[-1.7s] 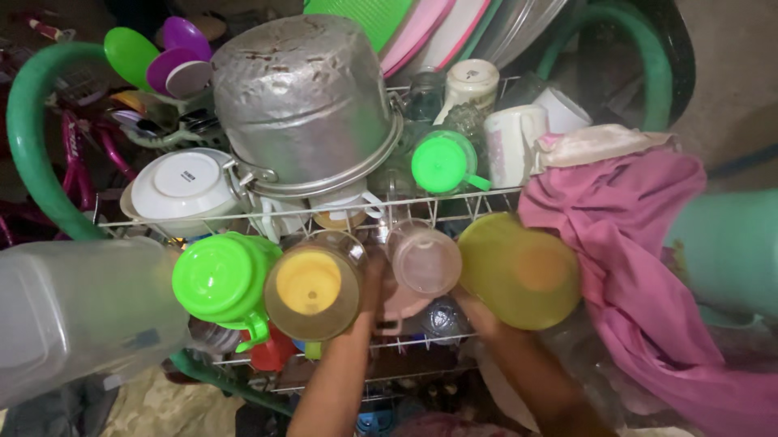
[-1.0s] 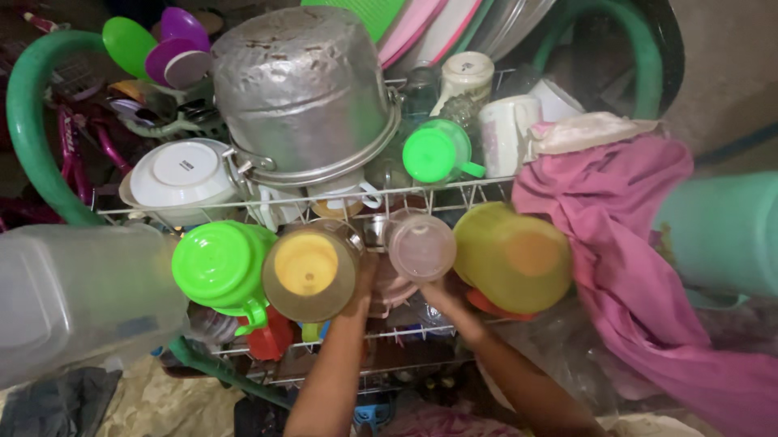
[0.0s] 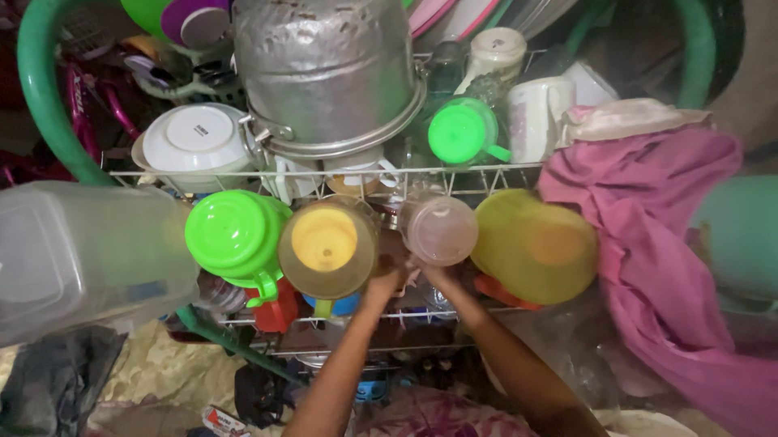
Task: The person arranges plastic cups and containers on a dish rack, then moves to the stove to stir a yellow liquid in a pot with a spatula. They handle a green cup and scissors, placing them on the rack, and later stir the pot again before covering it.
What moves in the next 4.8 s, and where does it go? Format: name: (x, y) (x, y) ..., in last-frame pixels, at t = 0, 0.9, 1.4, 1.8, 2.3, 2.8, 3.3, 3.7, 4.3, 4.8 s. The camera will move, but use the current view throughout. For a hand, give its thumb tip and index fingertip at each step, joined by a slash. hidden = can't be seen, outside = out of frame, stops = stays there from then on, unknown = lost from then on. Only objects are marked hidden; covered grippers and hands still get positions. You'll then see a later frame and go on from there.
left hand: (397, 253)/(407, 252) (374, 243)/(381, 236) (415, 270)/(413, 270) (388, 252)/(417, 258) (387, 266)/(383, 259) (376, 268)/(382, 270) (381, 270)/(380, 267) (380, 267)/(376, 267) (382, 268)/(369, 264) (386, 266)/(370, 256)
right hand: (409, 255)/(411, 249) (400, 278)/(416, 259) (418, 262)/(418, 253) (419, 260)/(418, 253) (402, 277)/(405, 265) (392, 281)/(399, 273) (410, 280)/(407, 275) (422, 289)/(419, 271) (415, 284)/(418, 270) (422, 285)/(420, 272)

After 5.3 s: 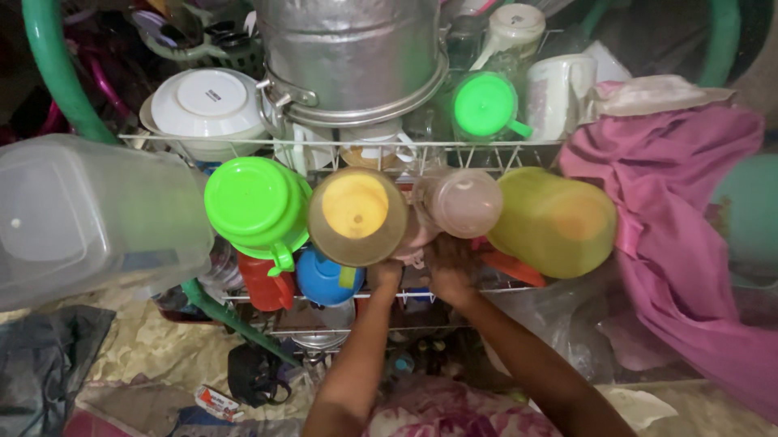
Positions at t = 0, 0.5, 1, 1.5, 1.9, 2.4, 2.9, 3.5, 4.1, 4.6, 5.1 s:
pink plastic container with clip tabs: (415, 239) (414, 239) (417, 257) stops
left hand: (398, 260)/(392, 256) (403, 230)/(398, 229) (355, 189)/(365, 183) (354, 190)/(364, 182) (354, 191)/(364, 182) (360, 194)/(371, 184) (357, 209)/(369, 197) (392, 209)/(408, 202) (381, 209)/(392, 197) (370, 224)/(384, 212) (370, 226)/(372, 216)
right hand: (425, 279)/(428, 249) (419, 245)/(423, 239) (422, 196)/(418, 197) (427, 194)/(421, 195) (430, 194)/(422, 195) (447, 199)/(433, 200) (440, 203)/(435, 202) (425, 192)/(423, 182) (425, 191)/(426, 174) (427, 220)/(432, 205) (437, 234)/(442, 220)

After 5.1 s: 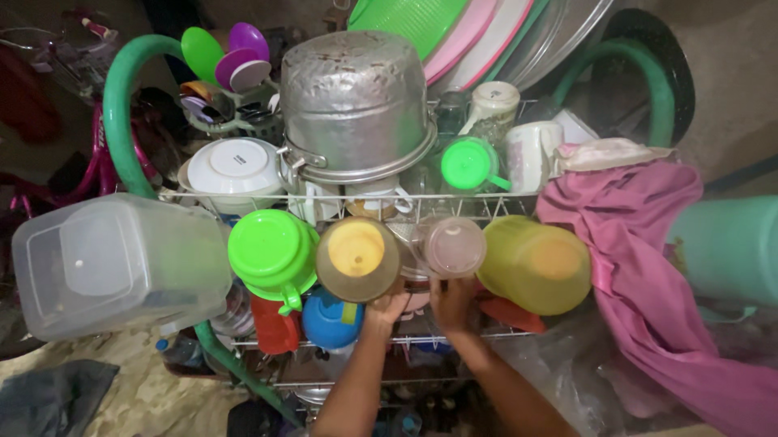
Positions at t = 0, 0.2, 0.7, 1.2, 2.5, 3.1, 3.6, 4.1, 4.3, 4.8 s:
round steel lid: (412, 257) (410, 251) (412, 254) (411, 275) (400, 256) (401, 256) (406, 262) stops
left hand: (374, 269)/(376, 259) (377, 259)/(388, 250) (374, 260)/(385, 247) (380, 299)/(383, 278) (388, 266)/(393, 257) (378, 257)/(387, 250) (395, 316)/(379, 299) (397, 392)/(371, 360) (375, 415)/(345, 386) outside
right hand: (435, 274)/(439, 261) (435, 268)/(440, 255) (447, 272)/(455, 262) (431, 302)/(436, 300) (412, 298)/(406, 281) (415, 319)/(409, 292) (423, 349)/(424, 313) (410, 408)/(409, 356) (393, 424)/(389, 370) outside

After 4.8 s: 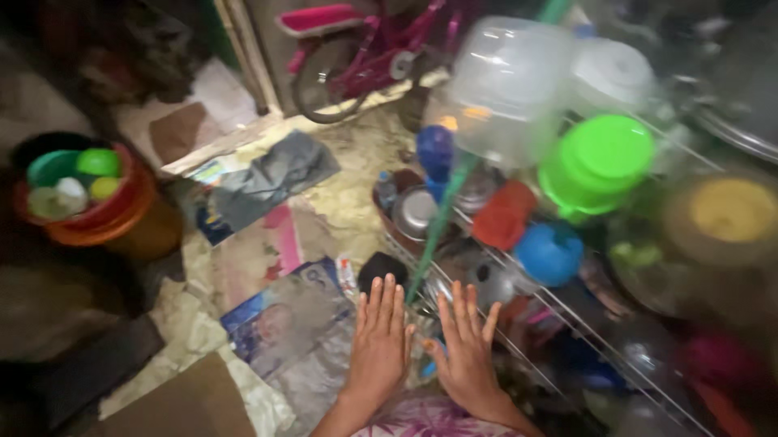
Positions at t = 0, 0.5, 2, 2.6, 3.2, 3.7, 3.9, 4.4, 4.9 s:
round steel lid: (657, 266) (657, 266) (657, 266) (661, 268) (661, 269) (662, 277) (652, 277) (680, 277) (680, 277)
left hand: (411, 326)/(395, 287) (278, 327)/(258, 290) (543, 307)/(543, 266) (608, 274)/(609, 256) (620, 252)/(621, 254) (598, 256)/(600, 254) (598, 256)/(604, 256) (603, 285)/(601, 280) (544, 299)/(536, 256)
right hand: (426, 340)/(442, 295) (273, 347)/(284, 297) (538, 323)/(560, 286) (621, 297)/(614, 287) (627, 297)/(638, 276) (601, 295)/(613, 271) (594, 304)/(602, 278) (614, 306)/(623, 269) (551, 318)/(574, 276)

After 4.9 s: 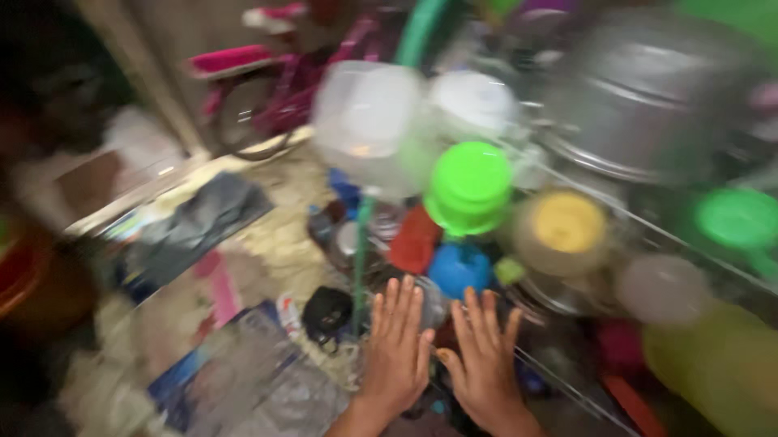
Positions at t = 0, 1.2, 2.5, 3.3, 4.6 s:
left hand: (428, 332)/(415, 289) outside outside outside outside
right hand: (443, 349)/(458, 304) outside outside outside outside

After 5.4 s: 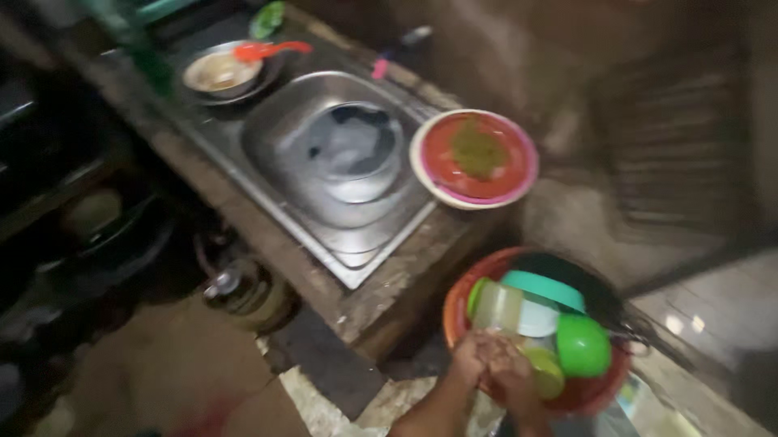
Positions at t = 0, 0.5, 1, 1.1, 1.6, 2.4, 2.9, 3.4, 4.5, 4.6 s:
translucent pale yellow plastic jug: (497, 310) (496, 306) (552, 325) (571, 323) outside hidden hidden hidden hidden hidden
left hand: (484, 330)/(489, 329) (479, 332)/(472, 325) (519, 357)/(508, 342) (534, 360)/(516, 334) outside unknown
right hand: (485, 356)/(482, 339) (501, 337)/(494, 332) (558, 374)/(563, 360) (584, 391)/(595, 372) outside unknown

